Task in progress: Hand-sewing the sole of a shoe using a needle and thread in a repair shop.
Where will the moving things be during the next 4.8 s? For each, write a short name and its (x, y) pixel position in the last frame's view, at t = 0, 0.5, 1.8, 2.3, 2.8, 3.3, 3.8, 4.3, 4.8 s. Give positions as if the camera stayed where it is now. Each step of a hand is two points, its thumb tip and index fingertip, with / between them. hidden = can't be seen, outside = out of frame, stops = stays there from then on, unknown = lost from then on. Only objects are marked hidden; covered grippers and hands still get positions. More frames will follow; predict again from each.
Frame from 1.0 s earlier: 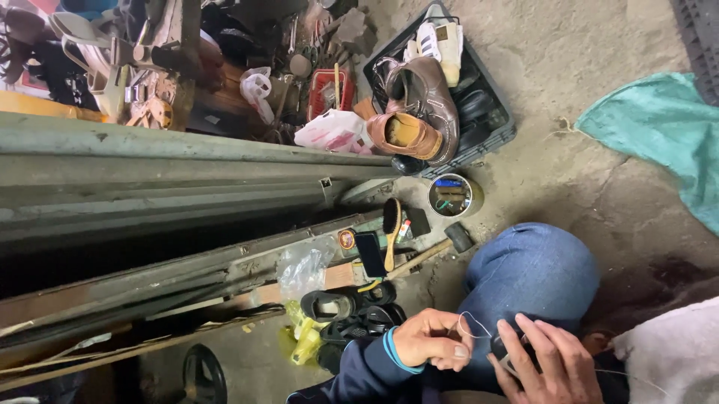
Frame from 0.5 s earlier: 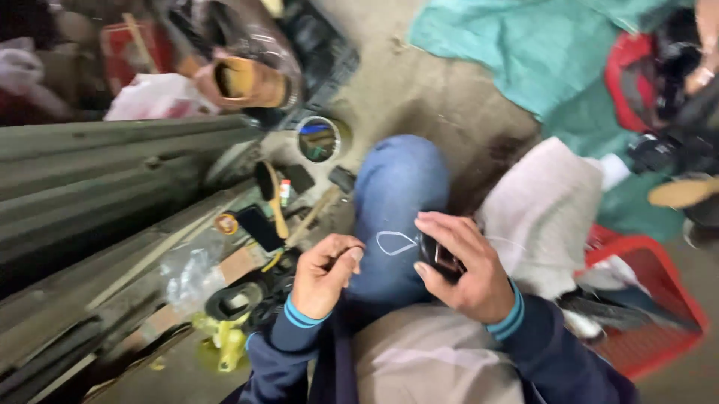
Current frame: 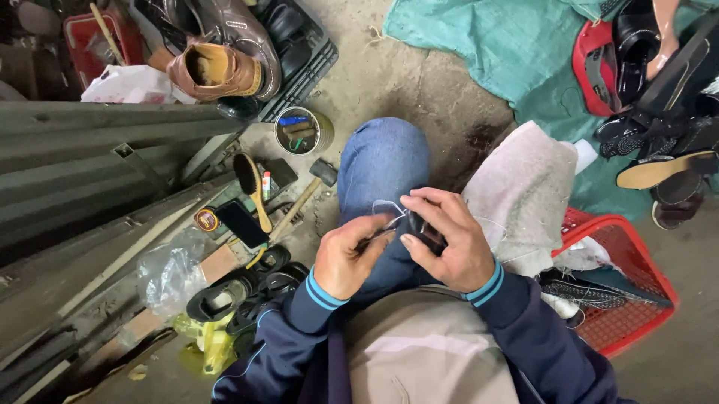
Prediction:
black buckled shoe: (426, 231) (406, 235) (415, 246) (418, 249) (425, 257) (422, 267) (401, 261) (392, 269) (402, 262)
sewing awl needle: (380, 231) hidden hidden (365, 252) (360, 254) (356, 260) (350, 255) (358, 264) (367, 274)
white thread: (388, 211) (359, 246) (348, 226) (361, 217) (366, 230) (491, 271) (469, 267) (435, 262) (377, 252)
left hand: (386, 232)/(388, 223) (328, 252)/(321, 289) (362, 258)/(321, 196) (387, 253)/(355, 197) (389, 258)/(364, 218) (376, 262)/(359, 259) (365, 252)/(367, 237) (356, 252)/(349, 247) (369, 253)/(357, 217)
right hand: (402, 237)/(402, 197) (379, 242)/(378, 219) (440, 249)/(445, 215) (450, 268)/(447, 272) (519, 279)/(523, 294) (562, 265)/(558, 280) (394, 285)/(395, 244) (370, 269)/(365, 238) (389, 271)/(381, 236)

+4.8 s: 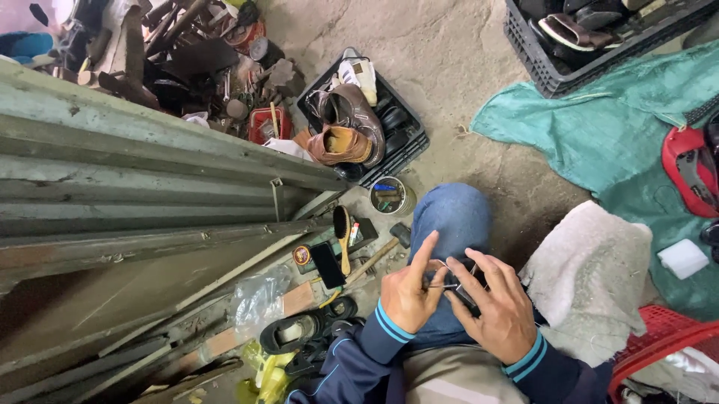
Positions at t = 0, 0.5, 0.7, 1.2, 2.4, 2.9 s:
black buckled shoe: (467, 287) (478, 293) (482, 291) (510, 274) (476, 285) (473, 288)
sewing awl needle: (436, 286) hidden hidden hidden (426, 273) (418, 272)
white thread: (447, 269) (453, 267) (446, 266) (427, 261) (527, 303) hidden
left hand: (439, 272)/(434, 235) (450, 284)/(454, 239) (440, 279)/(442, 239) (347, 272)/(349, 241) (460, 287)/(451, 256) (423, 282)/(427, 274)
right hand: (454, 296)/(452, 260) (464, 304)/(463, 262) (461, 300)/(461, 258) (486, 282)/(491, 241) (540, 303)/(526, 328) (501, 302)/(487, 296)

